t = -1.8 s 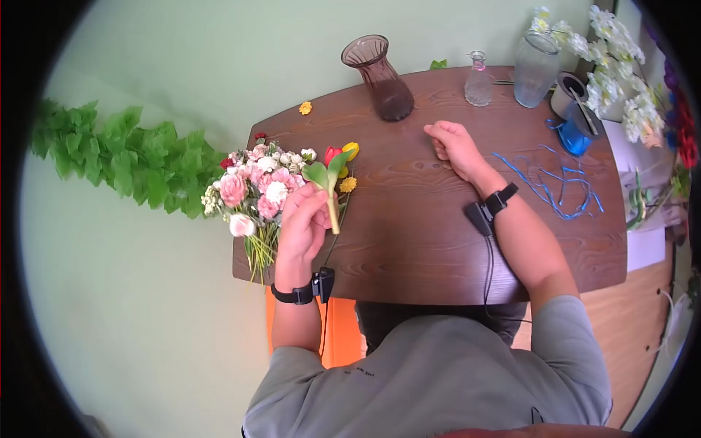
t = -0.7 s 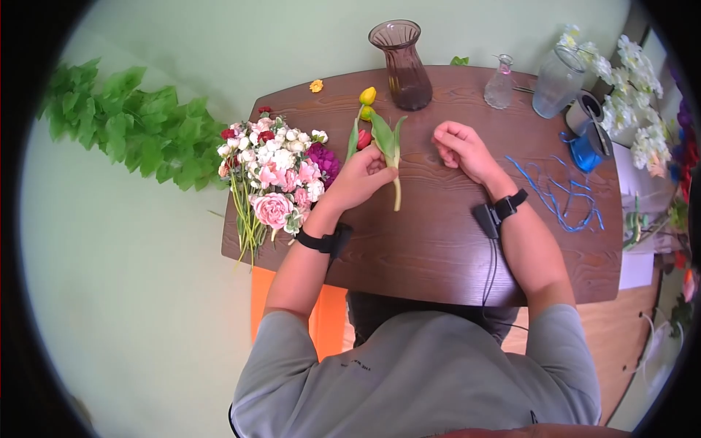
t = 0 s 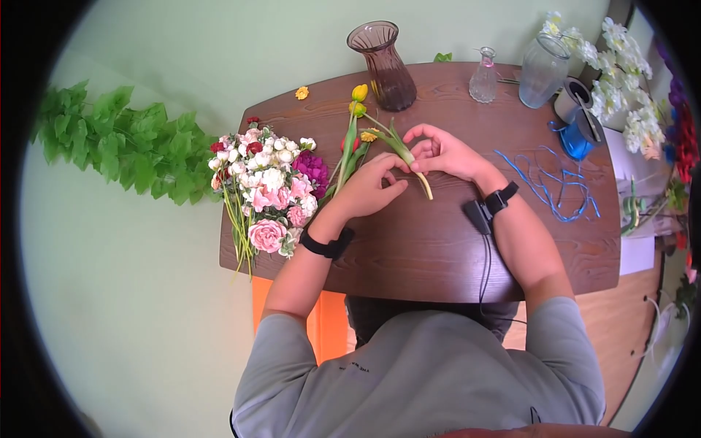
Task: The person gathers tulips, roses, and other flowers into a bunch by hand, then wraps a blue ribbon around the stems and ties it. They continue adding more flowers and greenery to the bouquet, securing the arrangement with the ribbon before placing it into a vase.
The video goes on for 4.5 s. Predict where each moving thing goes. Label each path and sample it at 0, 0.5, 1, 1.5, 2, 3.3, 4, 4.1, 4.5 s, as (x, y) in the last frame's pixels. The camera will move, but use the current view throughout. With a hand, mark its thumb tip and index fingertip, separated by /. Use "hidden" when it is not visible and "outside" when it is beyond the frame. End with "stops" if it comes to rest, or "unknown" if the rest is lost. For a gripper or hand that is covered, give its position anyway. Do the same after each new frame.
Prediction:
yellow tulip: (396, 142) (396, 120) (397, 115) (399, 119) (425, 97) (446, 93) stops
yellow tulip: (350, 137) (350, 137) (350, 123) (340, 107) (315, 112) (396, 178) stops
pink and white flower bunch: (277, 210) (277, 210) (277, 210) (277, 210) (277, 210) (262, 167) (291, 132) (299, 134) (298, 138)
left hand: (406, 186)/(407, 172) (380, 170)/(378, 166) (356, 117)/(348, 118) (344, 105)/(344, 113) (319, 105)/(321, 113) (291, 204)/(271, 189) (294, 169)/(285, 145) (296, 172)/(289, 154) (374, 177)/(365, 175)
right hand: (414, 163)/(406, 143) (421, 153)/(408, 132) (420, 154)/(410, 132) (419, 137)/(413, 134) (439, 123)/(436, 121) (443, 120)/(442, 133) (444, 117)/(442, 131) stops

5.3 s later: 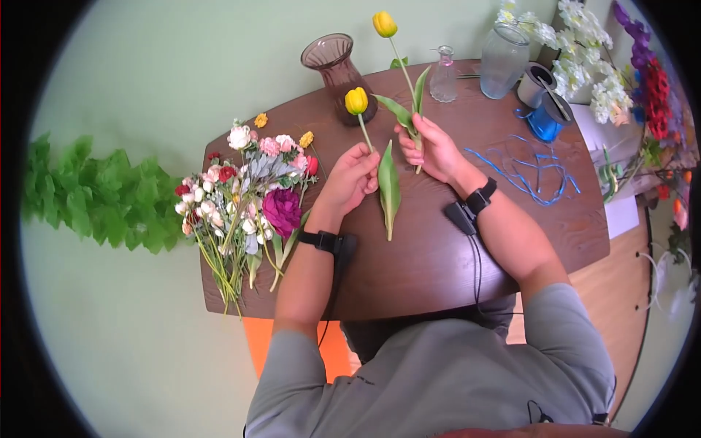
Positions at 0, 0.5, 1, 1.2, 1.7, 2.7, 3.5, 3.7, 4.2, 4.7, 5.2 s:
yellow tulip: (412, 96) (409, 99) (394, 149) (387, 158) (380, 158) (380, 166) (425, 119) (429, 120) stops
yellow tulip: (380, 164) (371, 165) (369, 163) (369, 166) (375, 166) (368, 167) (410, 123) (414, 126) stops
pink and white flower bunch: (263, 168) (263, 168) (263, 168) (263, 168) (263, 168) (263, 168) (263, 168) (263, 168) (263, 168) (259, 172) (244, 145)
left hand: (374, 155)/(372, 157) (360, 154)/(360, 155) (359, 153)/(361, 154) (360, 156)/(363, 154) (358, 159)/(365, 152) (351, 159)/(364, 147) (379, 157)/(385, 151) (376, 166)/(377, 159) (245, 216)/(238, 204) (245, 216)/(235, 218) (229, 205)/(225, 203)
right hand: (416, 115)/(400, 130) (398, 127)/(397, 130) (393, 171)/(376, 161) (388, 189)/(373, 164) (388, 202)/(373, 172) (392, 192)/(394, 201) (411, 154)/(416, 164) stops

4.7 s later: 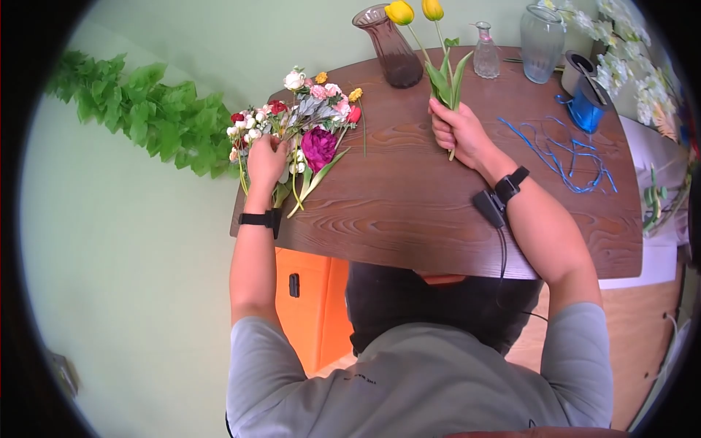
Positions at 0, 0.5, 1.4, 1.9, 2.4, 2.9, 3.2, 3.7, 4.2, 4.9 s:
yellow tulip: (449, 74) (450, 75) (448, 84) (452, 87) (444, 94) (434, 103) (435, 105) (422, 90) (427, 96) (449, 94)
pink and white flower bunch: (307, 113) (297, 85) (394, 30) (410, 39) (399, 45) (392, 46) (387, 46) (385, 54) (381, 48) (429, 44)
left hand: (284, 144)/(275, 145) (271, 127)/(269, 127) (425, 97)/(430, 92) (432, 110)/(427, 100) (434, 111)/(427, 105) (441, 88)/(437, 85) (428, 75)/(441, 94) (422, 84)/(418, 111) (420, 79)/(432, 91) (297, 152)/(293, 146)
right hand: (433, 101)/(436, 113) (432, 101)/(437, 112) (436, 104)/(427, 105) (428, 125)/(420, 101) (419, 125)/(414, 112) (414, 140)/(419, 140) (419, 151)/(422, 147) (425, 161)/(426, 160) (416, 142)/(432, 146) (421, 122)/(442, 130)

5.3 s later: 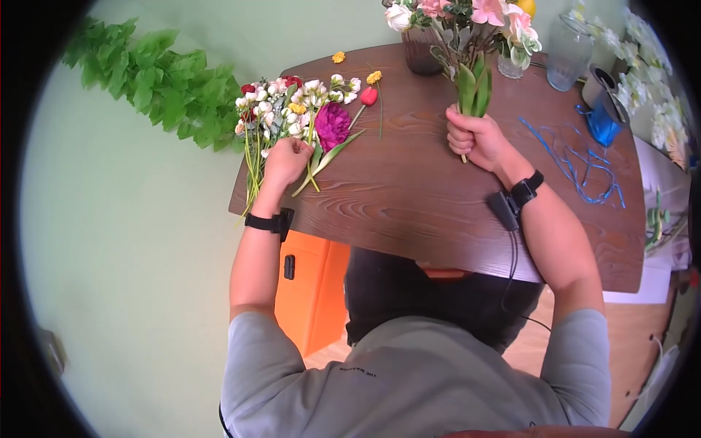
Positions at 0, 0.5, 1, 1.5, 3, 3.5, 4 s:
pale pink rose stem: (320, 101) (311, 89) (312, 31) (430, 54) (429, 60) (423, 55) (421, 62)
white rose stem: (310, 148) (310, 148) (310, 148) (310, 148) (316, 144) (327, 90) (411, 65)
left hand: (311, 150)/(303, 152) (301, 137)/(300, 138) (342, 109)/(347, 105) (430, 126)/(433, 127) (320, 139)/(318, 141) (337, 109)/(337, 107) (423, 95)/(422, 91)
right hand: (448, 111)/(466, 123) (448, 111)/(463, 121) (442, 108)/(457, 119) (447, 111)/(441, 114) (443, 111)/(445, 113) (443, 109)/(446, 114) (442, 109)/(434, 111)

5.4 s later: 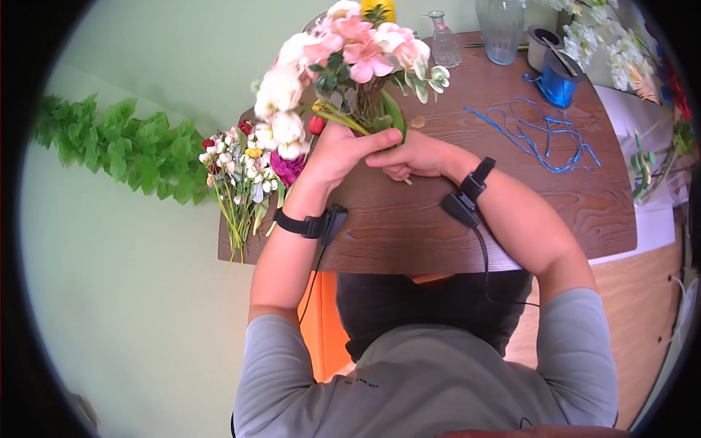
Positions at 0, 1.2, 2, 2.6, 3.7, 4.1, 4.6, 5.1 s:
pink and white flower bunch: (361, 64) (332, 50) (357, 34) (359, 38) (358, 35) stops
pale pink rose stem: (323, 101) (310, 99) (333, 69) (336, 71) (335, 71) (336, 68) (338, 66) (330, 67)
white rose stem: (301, 126) (288, 119) (303, 86) (300, 90) (302, 90) (303, 87) (308, 81) (296, 78)
red tulip: (295, 179) (295, 179) (295, 179) (292, 176) (303, 178) (302, 179) (277, 148) (346, 107)
left hand: (397, 134)/(388, 109) (370, 96)/(367, 105) (297, 159)/(297, 155) (294, 184)/(290, 183) (311, 177)/(303, 176) (306, 167)/(303, 169) (283, 136)/(281, 132) (345, 96)/(341, 96)
right hand: (369, 161)/(383, 160) (369, 137)/(371, 149) (377, 118)/(378, 132) (379, 118)/(378, 130) (378, 118)/(379, 131) (379, 118)/(378, 130) (377, 117)/(376, 129) (379, 121)/(359, 120)

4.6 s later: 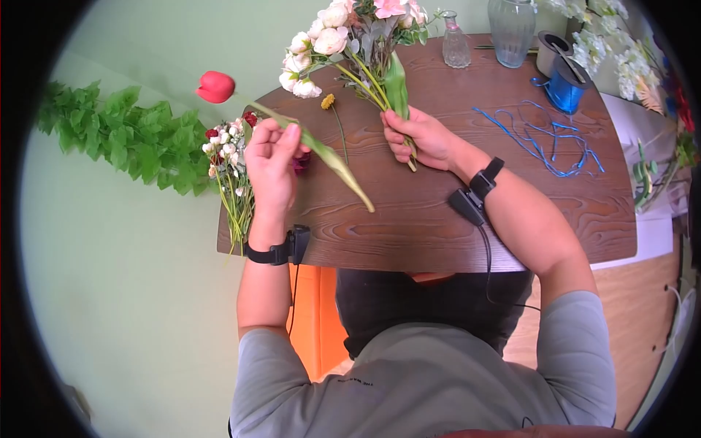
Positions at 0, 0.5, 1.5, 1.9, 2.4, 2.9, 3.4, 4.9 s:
pink and white flower bunch: (378, 27) (375, 27) (373, 27) (402, 18) (379, 34) (347, 50) (340, 61) (347, 58)
pale pink rose stem: (350, 59) (342, 60) (354, 51) (392, 38) (374, 60) hidden hidden hidden
white rose stem: (323, 71) (308, 70) (301, 80) (325, 60) (308, 107) (313, 96) hidden hidden
red tulip: (298, 134) (359, 100) (366, 91) (387, 82) (369, 93) (360, 87) (376, 89) (383, 83)
white rose stem: hidden (223, 181) (223, 181) (223, 181) (223, 181) (223, 181) (223, 181) (207, 144)
left hand: (293, 127)/(291, 123) (358, 89)/(353, 89) (367, 96)/(357, 92) (368, 112)/(360, 104) (405, 107)/(404, 108) (384, 87)/(386, 106) (371, 114)/(370, 118) (219, 169)/(217, 165)
right hand: (388, 113)/(387, 124) (389, 117)/(369, 115) (378, 139)/(381, 133) (388, 129)/(392, 126) (383, 153)/(396, 152) (377, 129)/(376, 133) (385, 117)/(382, 131) (390, 109)/(386, 124)

